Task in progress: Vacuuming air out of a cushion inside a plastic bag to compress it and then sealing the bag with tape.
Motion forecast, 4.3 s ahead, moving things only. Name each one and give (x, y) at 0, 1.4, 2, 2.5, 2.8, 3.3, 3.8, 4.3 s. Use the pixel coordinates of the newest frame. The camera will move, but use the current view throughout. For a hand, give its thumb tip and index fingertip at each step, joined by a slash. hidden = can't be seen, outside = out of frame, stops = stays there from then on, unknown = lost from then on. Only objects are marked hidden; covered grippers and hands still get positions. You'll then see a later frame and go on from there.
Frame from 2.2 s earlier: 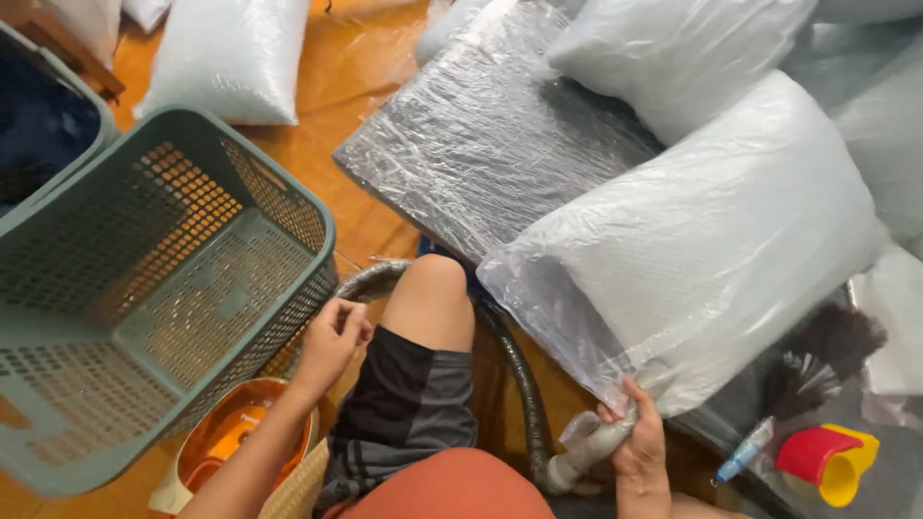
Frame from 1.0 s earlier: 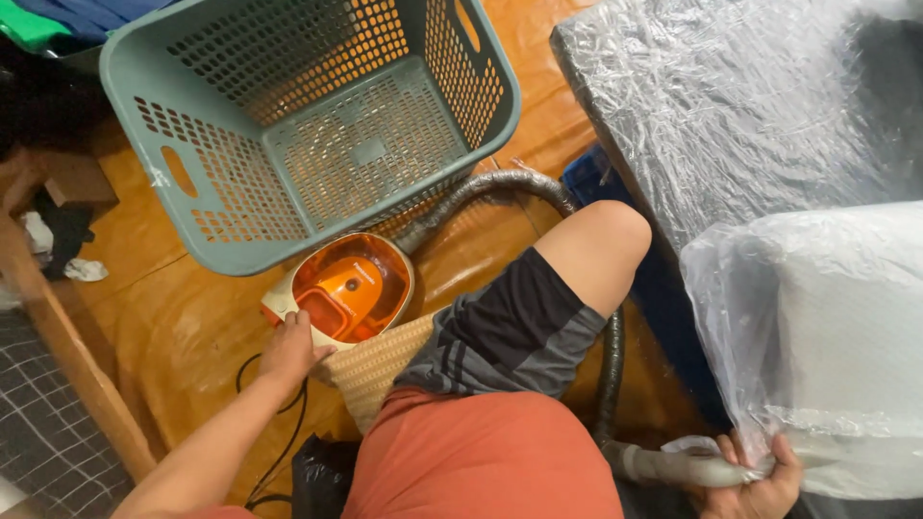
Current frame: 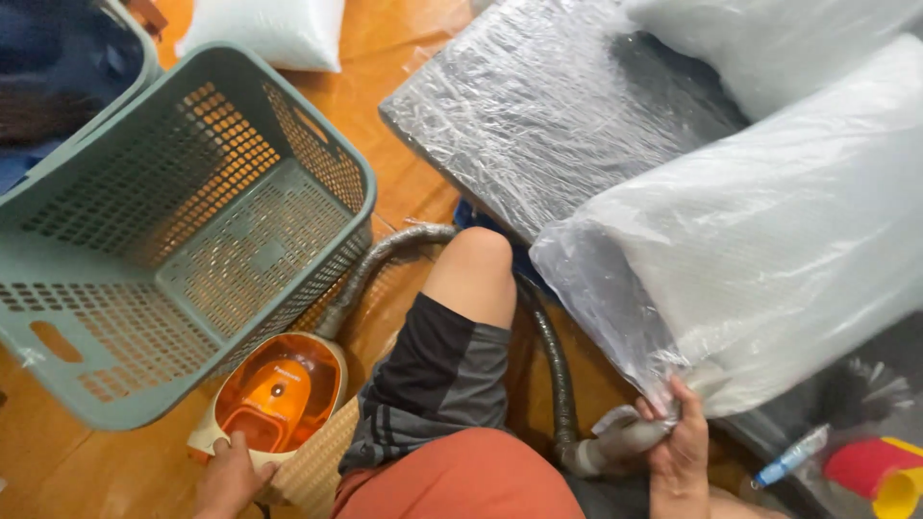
white cushion in clear plastic bag: (779, 238) (788, 260) (777, 248) (778, 249) (768, 241) (775, 240) (787, 239) (778, 239)
left hand: (272, 467)/(240, 444) (844, 252)/(863, 190) (831, 251)/(849, 189) (833, 247)/(840, 186) (829, 240)/(834, 178) (829, 243)/(834, 181) (835, 245)/(838, 184) (837, 246)/(842, 183)
right hand: (676, 383)/(671, 366) (637, 407)/(635, 402) (629, 399)/(622, 390) (628, 397)/(623, 392) (625, 392)/(620, 390) (633, 395)/(626, 393) (638, 397)/(631, 397) (628, 397)/(619, 392)

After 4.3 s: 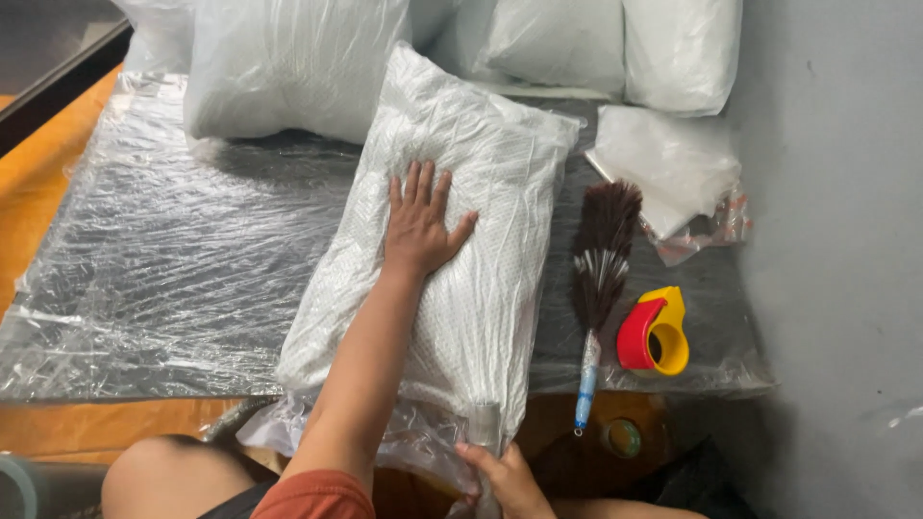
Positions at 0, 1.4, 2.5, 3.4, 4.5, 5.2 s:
white cushion in clear plastic bag: (440, 242) (441, 242) (440, 242) (416, 281) (424, 287) (420, 280)
vacuum hose with gray nozzle: (487, 476) (490, 477) (493, 478) (507, 501) (507, 510) (499, 512)
left hand: (474, 215)/(443, 172) (477, 218)/(446, 177) (476, 221)/(448, 181) (349, 261)/(301, 258) (502, 232)/(474, 197) (502, 235)/(473, 195)
right hand: (464, 450)/(462, 447) (465, 449)/(463, 448) (464, 442)/(463, 440) (479, 465)/(475, 465) (481, 491)/(481, 491) (476, 489)/(476, 494)

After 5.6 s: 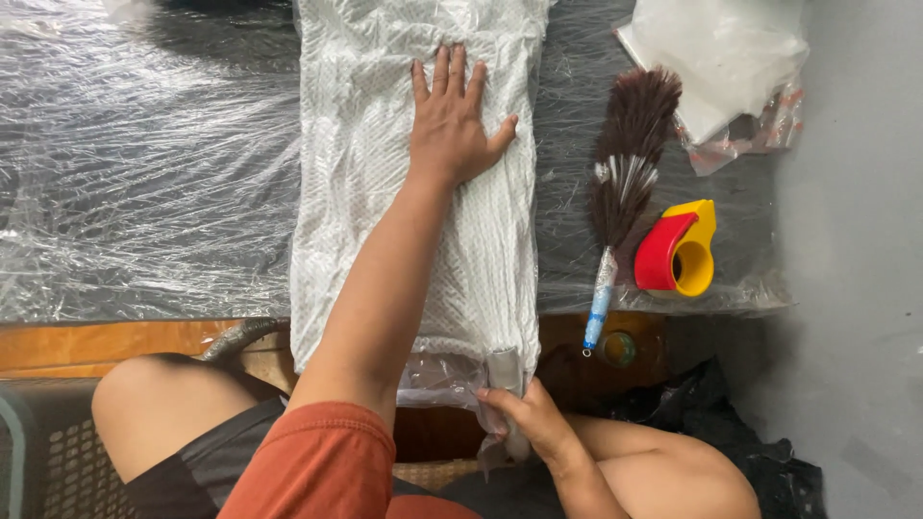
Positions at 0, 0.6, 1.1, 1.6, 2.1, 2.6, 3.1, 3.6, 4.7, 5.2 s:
left hand: (512, 118)/(476, 63) (513, 115)/(478, 64) (513, 114)/(479, 63) (512, 114)/(479, 64) (511, 113)/(478, 65) (510, 113)/(478, 64) (509, 114)/(477, 64) (509, 114)/(477, 65) (508, 116)/(476, 67) (425, 46)/outside

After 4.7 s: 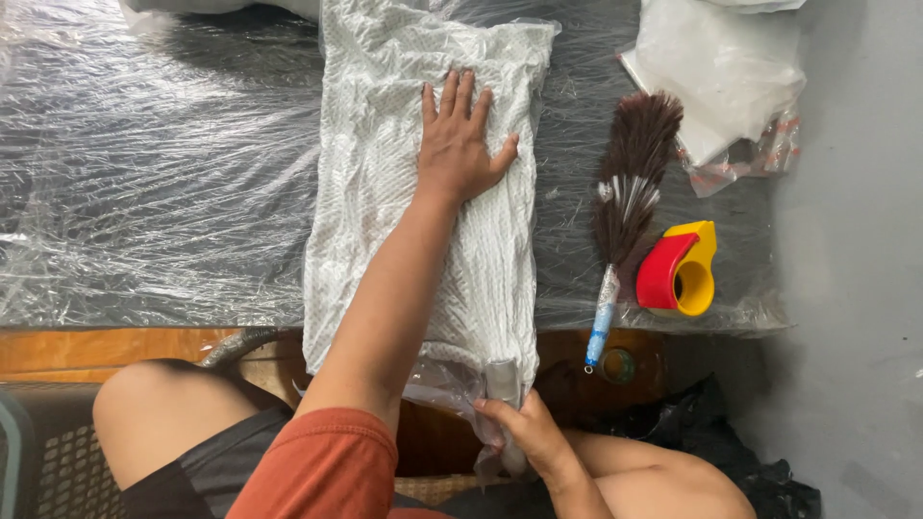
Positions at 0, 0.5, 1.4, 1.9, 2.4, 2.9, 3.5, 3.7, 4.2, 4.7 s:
left hand: (514, 135)/(483, 88) (435, 67)/(397, 12) (457, 101)/(420, 48) (514, 210)/(486, 138) stops
right hand: (482, 404)/(482, 407) (481, 405)/(479, 397) (476, 397)/(475, 397) (478, 392)/(480, 400) (481, 373)/(483, 392) (479, 367)/(481, 387) stops

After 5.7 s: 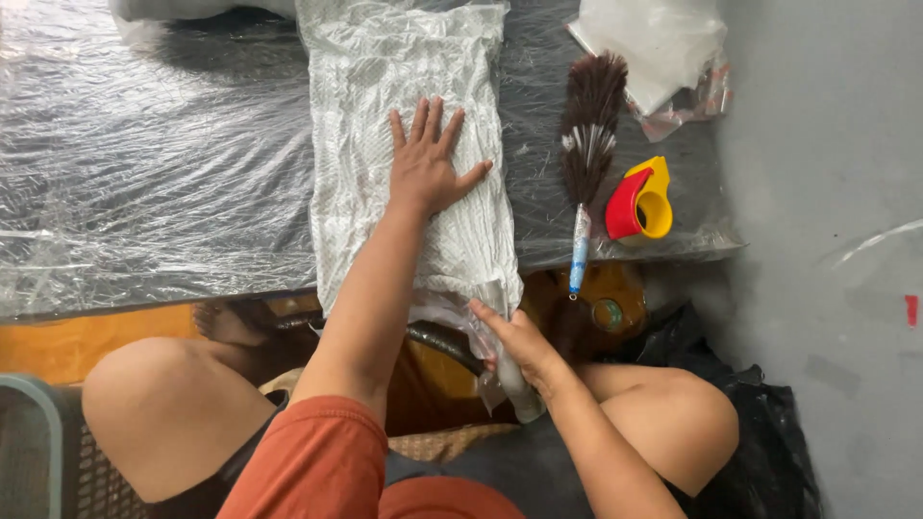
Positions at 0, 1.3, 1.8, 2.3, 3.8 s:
white cushion in clear plastic bag: (411, 161) (409, 157) (400, 135) (379, 141) (383, 179)
vacuum hose with gray nozzle: (508, 363) (486, 353) (488, 350) stops
left hand: (492, 167)/(461, 115) (416, 40)/(394, 12) unknown
right hand: (470, 306)/(479, 335) (455, 320)/(460, 340) stops

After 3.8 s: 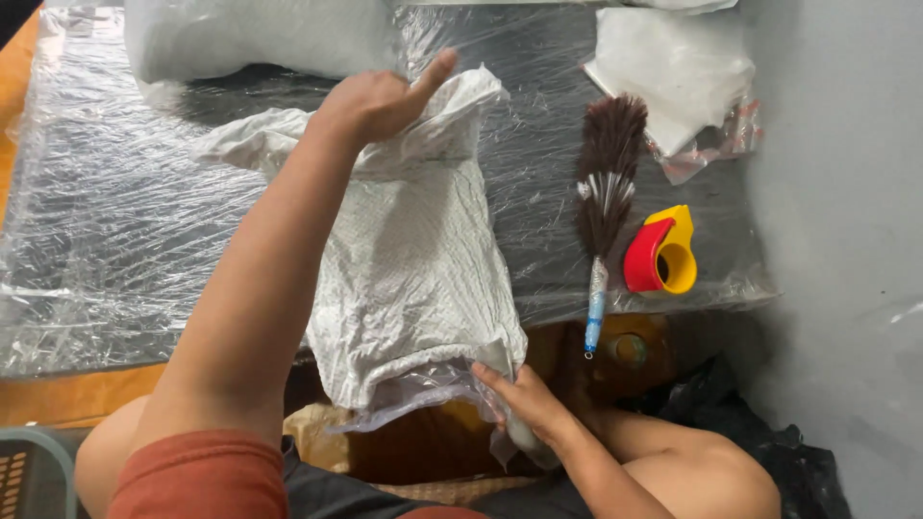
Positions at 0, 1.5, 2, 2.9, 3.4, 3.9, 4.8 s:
white cushion in clear plastic bag: (401, 231) (389, 245) (390, 234) (411, 223) (409, 247) stops
left hand: (453, 74)/(412, 118) (359, 144)/(298, 118) (356, 176)/(312, 130) (423, 72)/(361, 114) (448, 199)/(397, 127) (452, 210)/(399, 134) (444, 222)/(411, 122)

